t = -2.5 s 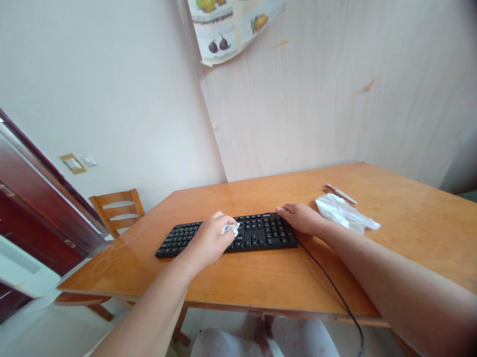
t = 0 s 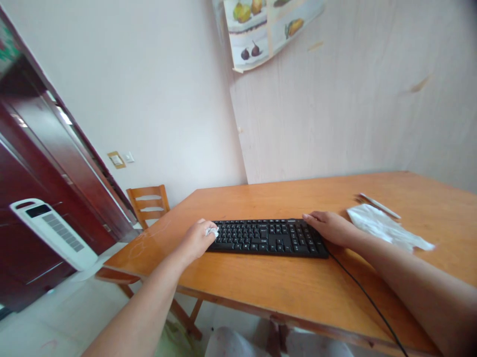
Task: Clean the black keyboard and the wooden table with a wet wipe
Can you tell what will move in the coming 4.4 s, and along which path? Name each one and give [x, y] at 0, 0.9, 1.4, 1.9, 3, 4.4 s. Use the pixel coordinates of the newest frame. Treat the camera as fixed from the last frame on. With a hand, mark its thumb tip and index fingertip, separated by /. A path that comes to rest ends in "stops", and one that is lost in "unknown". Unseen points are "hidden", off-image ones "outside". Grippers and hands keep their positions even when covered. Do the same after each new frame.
crumpled grayish wet wipe: [212, 232] [190, 224] [192, 226] [184, 239] [187, 244] [219, 240]
left hand: [213, 234]/[218, 231] [193, 223]/[193, 220] [198, 225]/[199, 224] [188, 239]/[191, 238] [184, 246]/[187, 249] [218, 241]/[219, 247]

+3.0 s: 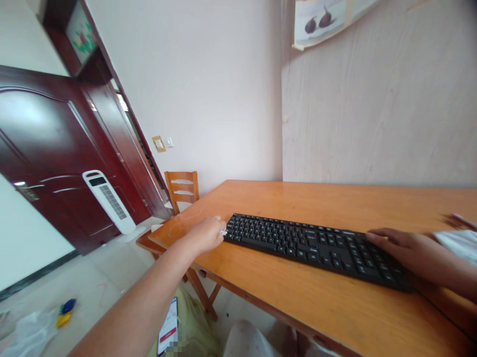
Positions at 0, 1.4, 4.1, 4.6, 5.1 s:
crumpled grayish wet wipe: [223, 232] [259, 236] hidden hidden hidden
left hand: [220, 234]/[223, 237] [258, 237]/[258, 243] unknown
right hand: [369, 238]/[366, 239] [367, 232]/[365, 239] [369, 223]/[372, 239] stops

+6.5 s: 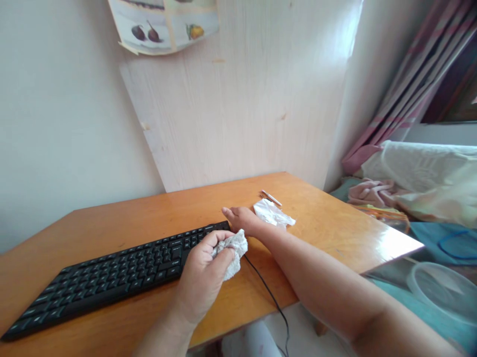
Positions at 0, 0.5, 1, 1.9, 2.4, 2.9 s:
crumpled grayish wet wipe: [233, 252] [195, 231] [233, 207] [227, 219] [210, 223] [187, 226]
left hand: [235, 248]/[238, 240] [200, 224]/[197, 216] [169, 220]/[176, 218] [32, 260]/[54, 264] [32, 259]/[69, 263] [24, 262]/[70, 263]
right hand: [222, 209]/[227, 222] [202, 242]/[198, 222] [233, 209]/[234, 210] [227, 222]/[228, 222] [209, 226]/[211, 225] [187, 230]/[187, 231]

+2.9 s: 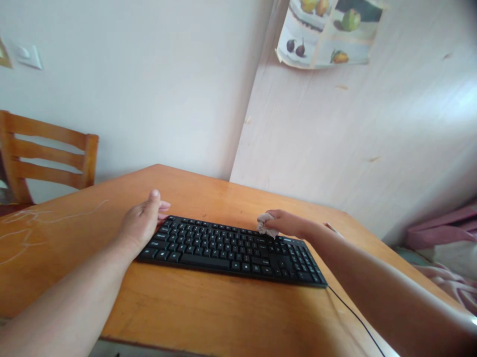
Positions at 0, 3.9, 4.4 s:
crumpled grayish wet wipe: [266, 224] [212, 223] [239, 228]
left hand: [157, 194]/[169, 208] [143, 191]/[159, 202] [148, 191]/[162, 203]
right hand: [267, 228]/[264, 228] [213, 227]/[217, 228] [237, 231]/[240, 231]

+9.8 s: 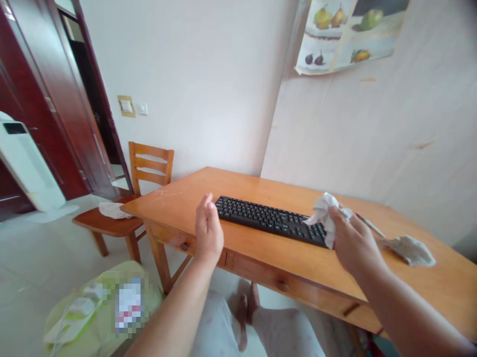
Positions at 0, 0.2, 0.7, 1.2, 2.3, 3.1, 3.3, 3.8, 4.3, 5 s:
white tissue sheet: [326, 215] [329, 210] [307, 226] [265, 216] [228, 199] [225, 209] [225, 202] [237, 204] [268, 209] [311, 218]
left hand: [211, 205]/[212, 194] [205, 195]/[209, 196] [210, 197]/[211, 198] [197, 197]/[202, 199] [190, 202]/[193, 199] [200, 200]/[205, 201] [206, 200]/[208, 199] [218, 204]/[215, 200] stops
right hand: [331, 208]/[319, 213] [327, 212]/[321, 208] [291, 235]/[285, 223] [250, 224]/[251, 211] [214, 202]/[218, 195] [216, 217]/[216, 207] [213, 208]/[217, 200] [232, 209]/[235, 199] [265, 214]/[267, 205] [312, 229]/[302, 219]

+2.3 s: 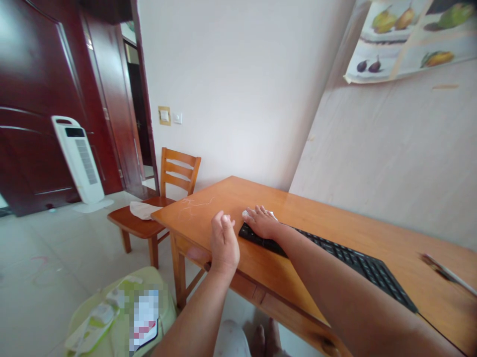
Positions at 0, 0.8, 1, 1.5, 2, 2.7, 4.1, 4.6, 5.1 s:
white tissue sheet: [260, 216] [258, 229] [257, 220] [269, 223] [307, 234] [362, 253] [295, 247] [260, 231] [262, 233]
left hand: [224, 219]/[225, 213] [234, 217]/[236, 216] [241, 218]/[240, 215] [253, 224]/[246, 216] [251, 221]/[244, 217] [250, 220]/[243, 217] stops
right hand: [245, 218]/[247, 209] [248, 237]/[246, 223] [244, 225]/[246, 214] [264, 228]/[266, 216] [304, 240]/[304, 228] [366, 269]/[349, 251] [285, 265]/[281, 241] [247, 250]/[245, 229] [252, 252]/[248, 233]

